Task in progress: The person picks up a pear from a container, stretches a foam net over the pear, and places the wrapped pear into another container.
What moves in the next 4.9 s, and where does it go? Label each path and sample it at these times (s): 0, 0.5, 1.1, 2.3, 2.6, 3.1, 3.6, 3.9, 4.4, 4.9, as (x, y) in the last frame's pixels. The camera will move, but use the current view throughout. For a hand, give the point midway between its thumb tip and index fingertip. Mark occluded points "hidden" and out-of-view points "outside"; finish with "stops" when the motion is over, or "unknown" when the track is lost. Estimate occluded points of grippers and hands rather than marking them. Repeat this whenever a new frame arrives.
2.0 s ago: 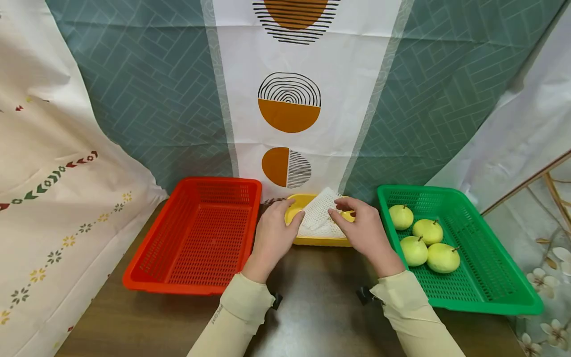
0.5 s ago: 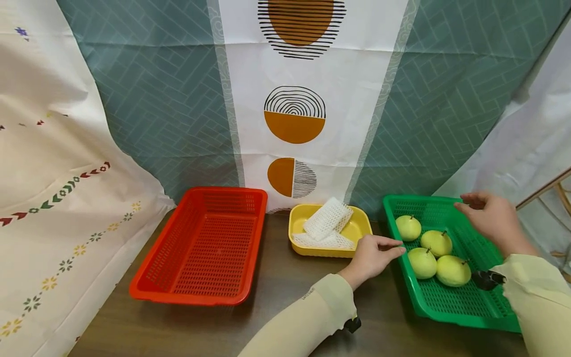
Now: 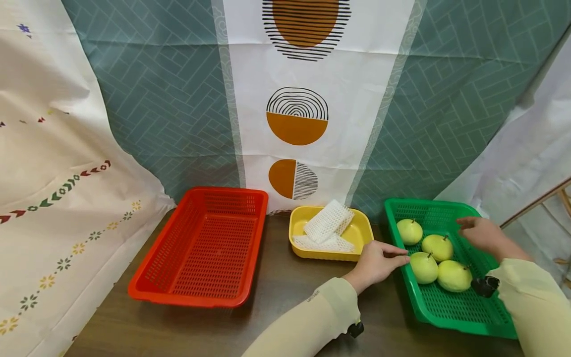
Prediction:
yellow-green pear: (437, 248) (437, 248) (434, 245) (438, 246) (444, 240) (436, 221) (396, 216) (376, 220) (356, 233) (338, 245)
left hand: (409, 257) (408, 258) (408, 258) (407, 258) (407, 258) (408, 258) (377, 234) (356, 224) (345, 233) (334, 245)
right hand: (457, 226) (441, 235) (433, 242) (439, 244) (443, 238) (433, 218) (395, 212) (374, 217) (353, 231) (339, 244)

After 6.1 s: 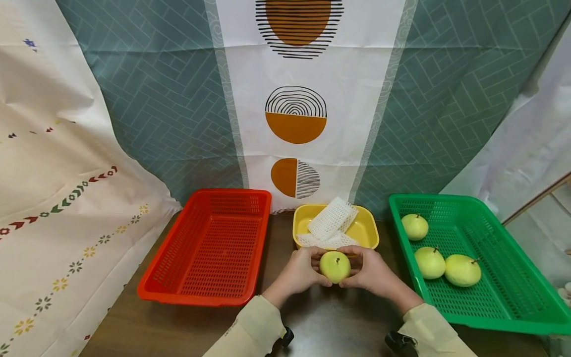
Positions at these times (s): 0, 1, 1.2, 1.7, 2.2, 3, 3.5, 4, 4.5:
left hand: (330, 270) (328, 279) (328, 279) (324, 276) (311, 228) (298, 231) stops
right hand: (335, 268) (335, 276) (335, 276) (336, 275) (344, 248) (344, 210) (336, 204) (337, 212) (343, 210)

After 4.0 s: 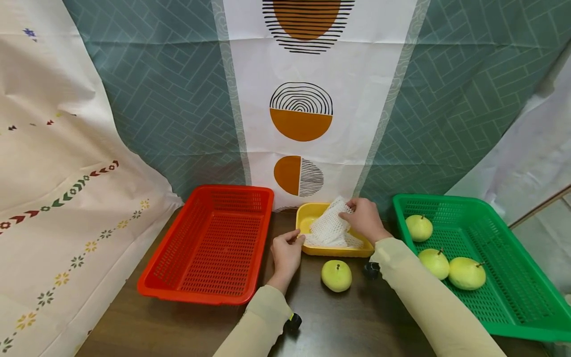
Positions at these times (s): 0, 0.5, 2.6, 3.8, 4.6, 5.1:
white foam net: (332, 219) (333, 218) (339, 228) (337, 248) (343, 264) (340, 267)
left hand: (299, 233) (299, 232) (321, 225) (322, 232) (331, 253) (328, 257)

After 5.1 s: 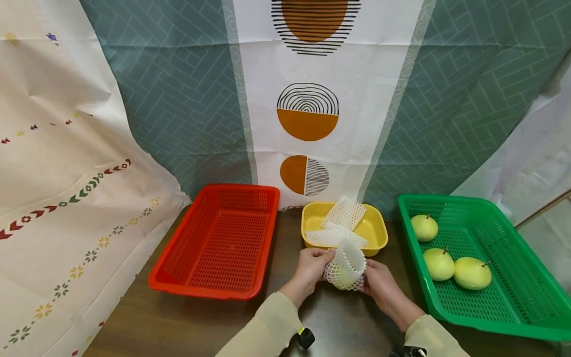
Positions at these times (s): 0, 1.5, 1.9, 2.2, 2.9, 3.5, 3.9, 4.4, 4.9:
yellow-green pear: (343, 274) (343, 274) (343, 274) (343, 272) (342, 272) (343, 269) (342, 271) (340, 267) (337, 235)
white foam net: (345, 265) (343, 267) (344, 267) (344, 265) (343, 267) (343, 265) (341, 267) (340, 262) (337, 229)
left hand: (334, 255) (325, 259) (337, 267) (343, 272) (340, 279) (343, 277) (339, 280) (336, 270) (328, 232)
right hand: (353, 265) (356, 266) (345, 272) (342, 274) (341, 277) (341, 273) (339, 274) (341, 268) (344, 232)

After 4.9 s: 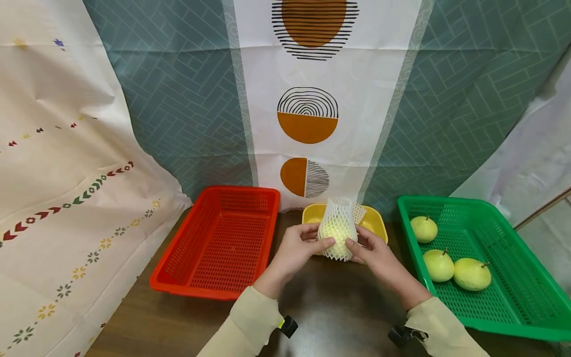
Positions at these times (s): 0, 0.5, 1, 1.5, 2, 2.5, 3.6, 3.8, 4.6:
yellow-green pear: (337, 236) (336, 233) (334, 231) (333, 224) (333, 222) (335, 218) (321, 214) (316, 212) (274, 190)
white foam net: (337, 230) (336, 228) (335, 226) (334, 221) (334, 219) (335, 216) (321, 211) (315, 209) (274, 189)
left hand: (328, 233) (331, 237) (330, 238) (327, 231) (329, 227) (323, 221) (322, 219) (318, 217) (274, 193)
right hand: (344, 233) (342, 233) (342, 236) (340, 232) (340, 231) (338, 225) (327, 220) (321, 217) (293, 214)

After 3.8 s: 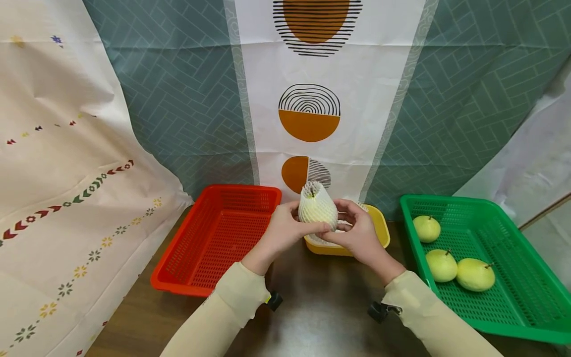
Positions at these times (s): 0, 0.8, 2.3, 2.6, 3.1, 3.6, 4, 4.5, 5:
yellow-green pear: (318, 211) (275, 189) (253, 190) (253, 199) (255, 207) (256, 209) stops
white foam net: (317, 208) (275, 188) (253, 188) (253, 197) (255, 205) (256, 208) stops
left hand: (319, 217) (275, 192) (250, 190) (250, 199) (252, 206) (252, 210) (253, 212) stops
right hand: (323, 217) (294, 214) (264, 238) stops

